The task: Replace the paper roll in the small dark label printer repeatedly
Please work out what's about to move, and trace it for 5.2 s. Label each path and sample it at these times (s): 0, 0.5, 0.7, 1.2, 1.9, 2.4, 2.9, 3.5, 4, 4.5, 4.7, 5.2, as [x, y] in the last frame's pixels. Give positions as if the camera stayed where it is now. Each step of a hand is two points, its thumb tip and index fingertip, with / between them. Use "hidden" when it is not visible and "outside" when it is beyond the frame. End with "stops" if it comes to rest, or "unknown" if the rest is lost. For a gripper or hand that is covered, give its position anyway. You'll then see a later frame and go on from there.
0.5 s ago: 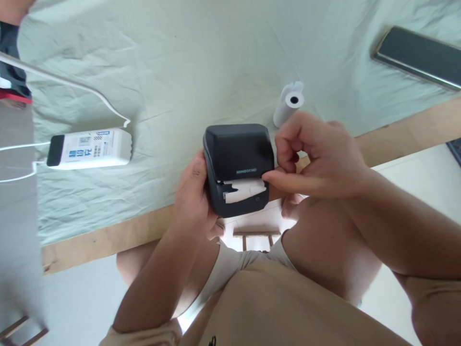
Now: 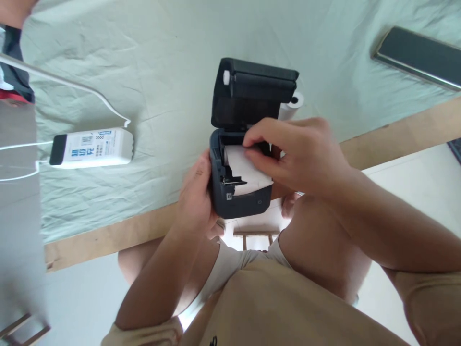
white paper roll with wide black core: [246, 162] [328, 93] [384, 46] [331, 88] stops
white paper roll with narrow core: [292, 107] [292, 107] [292, 107] [292, 107] [284, 115] [289, 116] [304, 106] [246, 150] [238, 165] [246, 181] [248, 187] [246, 188]
left hand: [209, 147]/[222, 159] [211, 151]/[228, 152] [211, 151]/[228, 151] [213, 149]/[229, 147] [211, 150]/[227, 146] [213, 148]/[227, 152] [228, 155]/[231, 149] [228, 155]/[229, 155] [240, 168]/[229, 154] unknown

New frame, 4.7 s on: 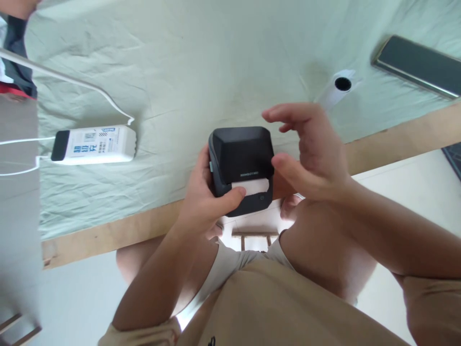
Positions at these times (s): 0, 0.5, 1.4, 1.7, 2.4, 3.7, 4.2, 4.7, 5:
white paper roll with narrow core: [251, 186] [249, 188] [244, 184] [249, 166] [252, 169] [285, 114] stops
left hand: [253, 184]/[228, 142] [237, 164]/[229, 152] [207, 146]/[225, 150] [212, 148]/[230, 154] [232, 154]/[239, 150] [224, 151]/[235, 152] [223, 151]/[235, 150] [224, 151]/[233, 146] [224, 149]/[231, 145]
right hand: [270, 159]/[264, 122] [250, 168]/[243, 130] [254, 172]/[248, 152] [274, 134]/[277, 142] [261, 171]/[242, 153] [395, 88]/[423, 76] unknown

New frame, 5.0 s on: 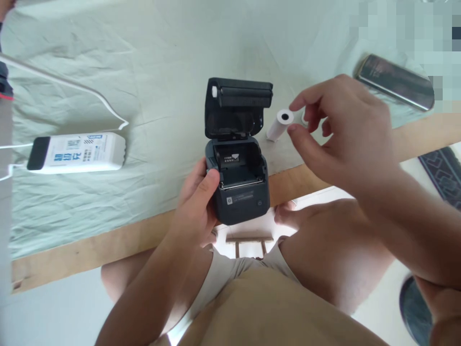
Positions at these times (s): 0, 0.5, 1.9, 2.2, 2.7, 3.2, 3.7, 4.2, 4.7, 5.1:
white paper roll with narrow core: [279, 125] [279, 129] [246, 171] [240, 178] [247, 195] [244, 193] [238, 193] [243, 186] [240, 166] [248, 168]
left hand: [221, 160]/[227, 154] [219, 161]/[228, 160] [233, 167]/[231, 163] [250, 192]/[228, 163] [253, 192]/[226, 158] [231, 171]/[226, 151] [196, 153]/[219, 165] [200, 149]/[219, 163] [203, 150]/[224, 162] [214, 154]/[230, 166]
right hand: [292, 131]/[288, 117] [276, 141]/[279, 125] [252, 167]/[254, 179] [257, 193]/[259, 186] [260, 170]/[253, 135] [249, 173]/[241, 135] [251, 184]/[246, 144] [256, 167]/[254, 157] [262, 136]/[266, 141] [260, 169]/[241, 145]

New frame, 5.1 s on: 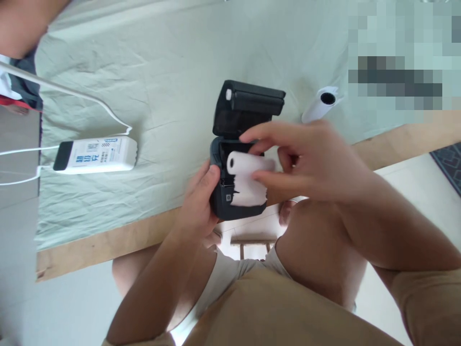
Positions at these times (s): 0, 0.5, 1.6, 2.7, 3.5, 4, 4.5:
white paper roll with wide black core: [320, 106] [320, 106] [311, 108] hidden [230, 165] [233, 168] [239, 195]
white paper roll with narrow core: [249, 165] [288, 120] [291, 117] stops
left hand: [216, 152]/[232, 164] [213, 152]/[231, 160] [211, 155]/[228, 163] [218, 156]/[230, 160] [214, 157]/[225, 160] [246, 185]/[226, 157] [249, 189]/[222, 152]
right hand: [259, 166]/[241, 143] [275, 137]/[277, 121] [302, 121]/[301, 96] [314, 132]/[303, 93] [247, 160]/[242, 170] [257, 173]/[248, 161] [266, 165]/[261, 139]

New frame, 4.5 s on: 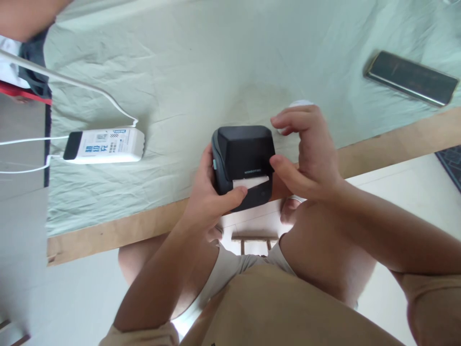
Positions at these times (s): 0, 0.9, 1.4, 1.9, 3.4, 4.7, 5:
small dark label printer: [243, 170] [247, 171] [252, 167] [252, 163] [249, 171] [243, 168] [244, 170]
white paper roll with wide black core: [250, 182] [252, 186] [255, 179] [252, 180] [255, 193] [246, 184] [243, 186]
left hand: [256, 179]/[228, 144] [248, 166]/[243, 157] [260, 171]/[253, 167] [256, 165]/[255, 158] [241, 179]/[240, 153] [212, 146]/[234, 153] [214, 151]/[228, 163]
right hand: [273, 156]/[270, 129] [264, 178]/[250, 125] [267, 165]/[257, 120] [264, 161]/[257, 119] [262, 183]/[251, 134] [259, 168]/[251, 127] [259, 181]/[250, 126]

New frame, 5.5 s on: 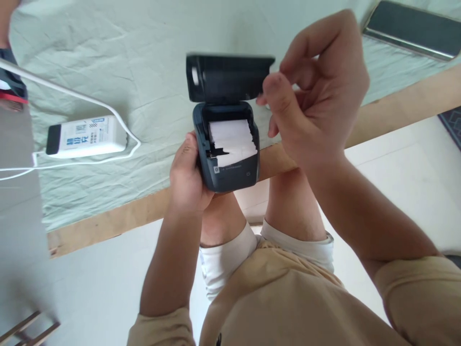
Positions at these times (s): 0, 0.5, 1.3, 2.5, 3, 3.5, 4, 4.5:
white paper roll with wide black core: [231, 137] [237, 138] [324, 68] stops
white paper roll with narrow core: [280, 84] [280, 84] [280, 84] [247, 118] [229, 142] [237, 158] [235, 162] [237, 167]
left hand: [185, 121]/[213, 131] [189, 118]/[220, 128] [176, 118]/[215, 127] [209, 128]/[221, 136] [222, 138]/[219, 127] [235, 154]/[217, 127] [219, 130]/[222, 131] [216, 135]/[220, 130]
right hand: [264, 77]/[277, 90] [253, 135]/[233, 112] [312, 79]/[322, 33] [258, 132]/[250, 122] [235, 159]/[238, 169] [283, 98]/[281, 57] [240, 142]/[238, 98] [242, 140]/[235, 105]

